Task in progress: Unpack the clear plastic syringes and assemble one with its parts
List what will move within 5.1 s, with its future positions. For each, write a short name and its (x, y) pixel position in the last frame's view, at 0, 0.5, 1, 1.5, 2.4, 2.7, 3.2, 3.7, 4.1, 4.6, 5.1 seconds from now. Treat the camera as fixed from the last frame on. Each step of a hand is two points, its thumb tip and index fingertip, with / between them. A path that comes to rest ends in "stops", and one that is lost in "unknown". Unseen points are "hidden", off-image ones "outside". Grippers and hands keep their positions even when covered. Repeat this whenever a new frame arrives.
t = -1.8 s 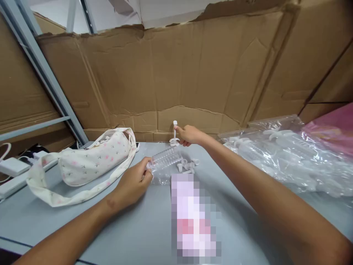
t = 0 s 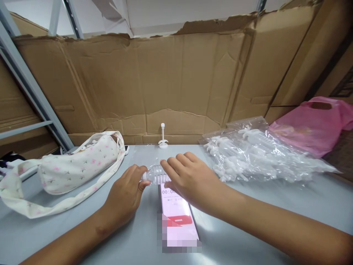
clear syringe barrel: (160, 175) (165, 168) (159, 170) (160, 166) (181, 139) stops
small white syringe cap: (145, 177) (150, 183) (141, 175) (144, 175) (147, 179) (148, 175) (157, 170) (168, 164) hidden hidden hidden
clear plastic packaging bag: (251, 138) (251, 138) (251, 138) (251, 138) (251, 138) (251, 138) (251, 138) (259, 141) (262, 135) (199, 177) (190, 190)
clear syringe with white plunger: hidden hidden hidden hidden hidden hidden hidden (258, 142) (257, 136) (189, 174) (184, 193)
bunch of white nozzle tips: hidden hidden hidden hidden hidden hidden hidden hidden (293, 166) (224, 203) (221, 213)
left hand: (146, 179)/(149, 174) (151, 176)/(146, 195) (150, 178)/(147, 174) (150, 176)/(148, 182) (154, 177)/(156, 175) (153, 179)/(149, 176) (160, 174)/(160, 173) (168, 169)/(170, 166) (173, 159)/(173, 160) (155, 154)/(164, 156) (167, 170)/(173, 170)
right hand: (166, 182)/(168, 172) (168, 178)/(160, 169) (167, 170)/(162, 165) (166, 170)/(157, 163) (179, 142)/(182, 137) (177, 143)/(179, 140) (230, 129)/(238, 130) (266, 133)/(273, 141) (272, 125)/(277, 127) (204, 160)/(207, 164) (197, 181)/(192, 170)

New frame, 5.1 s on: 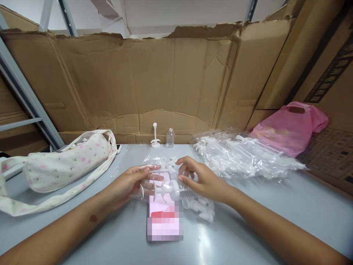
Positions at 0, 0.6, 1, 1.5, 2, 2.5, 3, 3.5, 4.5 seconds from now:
clear plastic packaging bag: (172, 185) (165, 156) (166, 157) (169, 155) (167, 156) (164, 162) (165, 164) (168, 164) (163, 162)
clear syringe with white plunger: (168, 188) (171, 160) (176, 161) (176, 158) (177, 154) (173, 159) (177, 161) (176, 163) (160, 162)
bunch of white nozzle tips: (199, 206) (200, 170) (196, 172) (195, 169) (197, 168) (194, 172) (196, 171) (198, 174) (196, 171)
left hand: (153, 167)/(160, 168) (133, 151)/(143, 146) (135, 153)/(144, 148) (150, 189)/(165, 178) (138, 161)/(142, 154) (137, 156)/(139, 152) (127, 149)/(143, 160) (144, 170)/(152, 165) (142, 167)/(147, 156)
right hand: (180, 177)/(177, 168) (189, 154)/(194, 138) (192, 159)/(183, 153) (189, 156)/(188, 152) (193, 153)/(190, 154) (189, 158)/(185, 150) (191, 156)/(188, 157) (193, 159)/(189, 151) (190, 159)/(186, 149)

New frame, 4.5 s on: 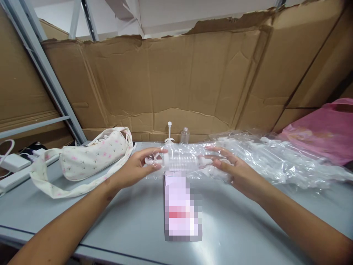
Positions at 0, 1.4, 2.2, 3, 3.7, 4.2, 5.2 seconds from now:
clear plastic packaging bag: (186, 160) (193, 150) (201, 145) (202, 138) (201, 140) (206, 142) (208, 140)
clear syringe with white plunger: (179, 160) hidden hidden (150, 157) stops
bunch of white nozzle tips: (218, 172) (221, 166) (218, 152) (221, 145) (196, 153) (187, 165) (181, 161)
left hand: (162, 164)/(165, 153) (163, 167)/(165, 161) (160, 154)/(164, 142) (164, 161)/(161, 142) (166, 162)/(162, 146) (171, 170)/(167, 148) (168, 161)/(169, 146)
right hand: (212, 159)/(205, 149) (219, 150)/(213, 145) (233, 151)/(218, 134) (240, 144)/(235, 125) (228, 149)/(218, 136) (207, 166)/(195, 159) (214, 151)/(207, 147)

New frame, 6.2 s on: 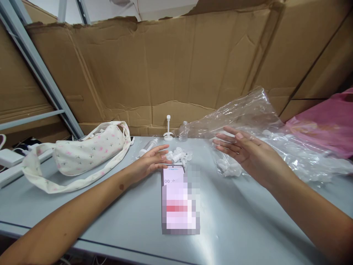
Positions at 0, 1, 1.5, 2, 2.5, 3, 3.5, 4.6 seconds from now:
clear plastic packaging bag: (234, 120) (183, 184) (175, 191) (180, 180) (187, 166) (187, 189) (181, 206) (174, 210)
left hand: (165, 157)/(170, 146) (164, 154)/(171, 166) (167, 158)/(163, 166) (166, 160)/(164, 164) (168, 163)/(166, 152) (168, 161)/(166, 151) (170, 170)/(168, 153) (167, 164)/(166, 151)
right hand: (235, 132)/(225, 128) (204, 163)/(192, 170) (202, 163)/(197, 173) (201, 163)/(195, 156) (212, 151)/(209, 145) (205, 159)/(200, 153) (203, 157)/(203, 164) (198, 164)/(201, 171)

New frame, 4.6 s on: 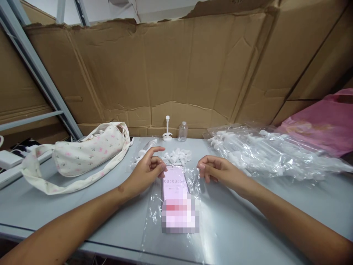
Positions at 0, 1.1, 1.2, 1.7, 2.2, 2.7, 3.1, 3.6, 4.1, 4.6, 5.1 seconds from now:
clear plastic packaging bag: (174, 210) (170, 221) (171, 221) (170, 222) (173, 227) (183, 225) (203, 219) (196, 207) (195, 207) (186, 181) (189, 170)
left hand: (167, 164)/(166, 152) (178, 181)/(177, 186) (178, 183)/(177, 188) (184, 186)/(180, 192) (186, 194)/(179, 199) (185, 188)/(174, 192) (172, 176)/(164, 179) (175, 171)/(175, 177) (170, 161)/(173, 171) (169, 161)/(177, 175) (172, 167)/(179, 176)
right hand: (197, 164)/(200, 171) (184, 188)/(189, 195) (183, 189)/(191, 196) (185, 190)/(191, 196) (191, 195)/(197, 204) (197, 185)/(201, 194) (202, 170)/(207, 177) (205, 168)/(208, 174) (197, 177)/(199, 186) (198, 168)/(196, 180) (199, 165)/(187, 168)

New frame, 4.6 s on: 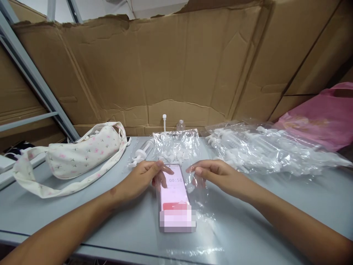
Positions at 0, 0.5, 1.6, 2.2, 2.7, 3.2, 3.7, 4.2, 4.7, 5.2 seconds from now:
clear plastic packaging bag: (182, 180) (184, 169) (203, 136) (218, 125) (213, 128) (197, 132) (190, 128) (183, 137) (180, 140) (184, 127)
left hand: (164, 161)/(173, 175) (168, 166)/(175, 175) (170, 172)/(175, 173) (164, 161)/(172, 163) (174, 182)/(172, 155) (169, 165)/(171, 163) (167, 162)/(170, 159) (163, 159)/(166, 158) (164, 162)/(166, 155) (164, 162)/(163, 161)
right hand: (194, 167)/(192, 179) (194, 164)/(183, 168) (203, 154)/(190, 148) (213, 144)/(203, 137) (208, 148)/(197, 140) (199, 164)/(191, 145) (188, 172)/(185, 169) (191, 165)/(188, 171) (188, 170)/(193, 173) (191, 167)/(197, 174)

